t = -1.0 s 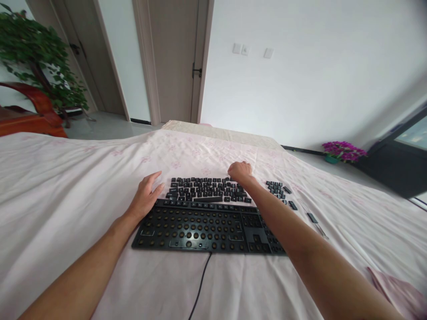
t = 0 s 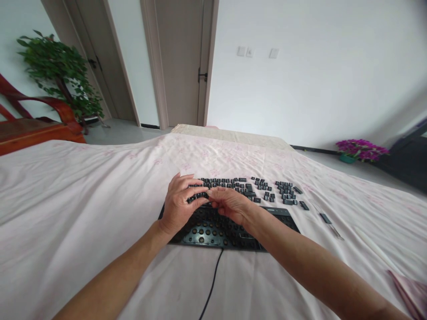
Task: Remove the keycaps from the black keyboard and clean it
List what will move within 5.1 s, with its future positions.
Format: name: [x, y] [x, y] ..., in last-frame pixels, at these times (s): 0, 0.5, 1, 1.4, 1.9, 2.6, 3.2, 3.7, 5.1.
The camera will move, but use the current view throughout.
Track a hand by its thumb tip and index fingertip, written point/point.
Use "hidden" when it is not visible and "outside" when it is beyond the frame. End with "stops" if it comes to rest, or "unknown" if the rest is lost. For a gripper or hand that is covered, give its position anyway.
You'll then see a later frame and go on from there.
small black keycap: [207, 196] [207, 194] [208, 203] [251, 199] [247, 207] [245, 208] [246, 208] hidden hidden
left hand: [206, 197]/[206, 190] [207, 197]/[205, 193] [209, 207]/[207, 198] [173, 182]/[172, 175] [172, 186]/[172, 178] stops

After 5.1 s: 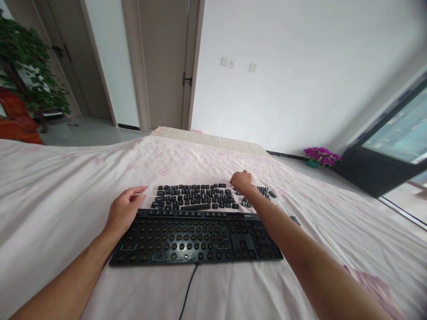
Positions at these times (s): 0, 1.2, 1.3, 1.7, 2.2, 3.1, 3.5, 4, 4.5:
small black keycap: hidden [203, 218] [198, 223] [194, 225] [232, 209] [229, 216] hidden hidden hidden
left hand: [144, 195]/[145, 189] [193, 220]/[194, 208] [196, 224]/[199, 211] [194, 224]/[196, 219] [151, 191]/[153, 183] [146, 198]/[148, 190] stops
right hand: [233, 182]/[233, 181] [205, 218]/[204, 217] [200, 222]/[200, 222] [196, 223]/[198, 224] [232, 210]/[231, 209] [232, 214]/[230, 217] [233, 216]/[230, 219] [239, 227]/[227, 216] [251, 191]/[245, 188]

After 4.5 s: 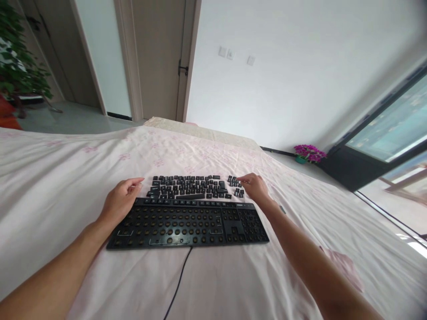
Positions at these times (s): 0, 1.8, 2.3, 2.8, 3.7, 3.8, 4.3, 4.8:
small black keycap: [230, 177] [204, 176] [180, 199] [184, 205] [229, 202] [229, 203] hidden hidden
left hand: [141, 185]/[143, 180] [163, 187]/[164, 182] [179, 200]/[181, 194] [181, 206]/[185, 199] [141, 184]/[141, 176] stops
right hand: [244, 182]/[238, 180] [204, 176]/[205, 180] [182, 198]/[186, 202] [185, 204]/[189, 211] [232, 202]/[230, 203] [232, 202]/[230, 203] [233, 207]/[227, 206] [238, 216]/[227, 206]

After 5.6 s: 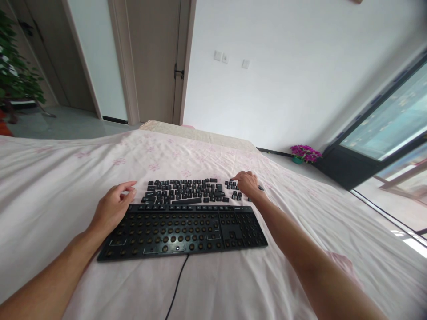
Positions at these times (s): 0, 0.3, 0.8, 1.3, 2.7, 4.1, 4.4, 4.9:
small black keycap: hidden hidden hidden [212, 171] [219, 192] hidden hidden hidden
left hand: [134, 191]/[135, 183] [135, 191]/[135, 183] [135, 191]/[135, 183] [152, 190]/[148, 174] [151, 192]/[152, 181] [141, 193]/[140, 181] stops
right hand: [240, 182]/[232, 180] [235, 177]/[232, 178] [233, 178]/[231, 177] [212, 171]/[215, 172] [218, 196]/[218, 195] [240, 215]/[230, 209] [241, 220]/[228, 209] [243, 188]/[234, 185]

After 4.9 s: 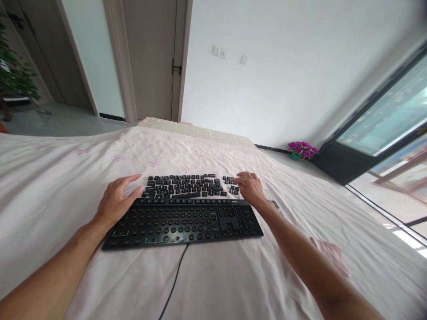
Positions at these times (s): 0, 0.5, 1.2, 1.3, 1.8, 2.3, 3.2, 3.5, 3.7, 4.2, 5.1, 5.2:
small black keycap: [225, 178] [225, 178] [211, 181] [207, 183] [187, 188] [174, 201] [219, 209] [219, 215] [220, 214] [225, 209] [219, 206] [219, 206]
left hand: [141, 188]/[140, 177] [142, 187]/[141, 177] [142, 187]/[141, 177] [142, 187]/[141, 177] [171, 197]/[172, 184] [176, 202]/[177, 197] [142, 184]/[145, 178] [135, 185]/[138, 179] [136, 186]/[138, 181] [137, 189]/[138, 185] stops
right hand: [240, 182]/[232, 180] [231, 177]/[225, 177] [225, 176]/[223, 176] [226, 177]/[222, 175] [191, 190]/[193, 186] unknown

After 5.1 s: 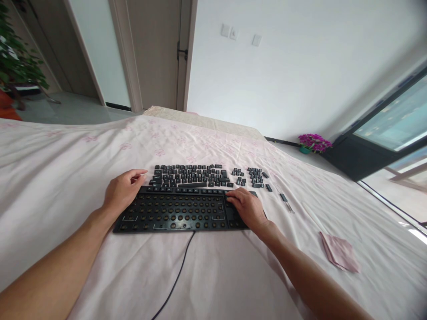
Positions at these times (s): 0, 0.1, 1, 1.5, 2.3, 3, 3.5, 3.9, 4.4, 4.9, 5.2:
small black keycap: [235, 170] [235, 170] [235, 170] [235, 170] [235, 170] [235, 170] [225, 170] [214, 171] [192, 172] [177, 183] [179, 186]
left hand: [144, 177]/[146, 173] [144, 177]/[146, 173] [144, 177]/[146, 173] [144, 176]/[146, 173] [144, 177]/[145, 174] [144, 176]/[145, 173] [144, 176]/[146, 174] [144, 175]/[145, 172] [176, 181]/[176, 171] [178, 185]/[179, 180] [178, 188]/[180, 182]
right hand: [230, 197]/[226, 196] [230, 197]/[226, 196] [230, 199]/[225, 197] [230, 199]/[226, 198] [244, 203]/[227, 194] [242, 168]/[238, 168] [237, 167]/[235, 168] [235, 168]/[232, 167] [196, 173]/[197, 175] unknown

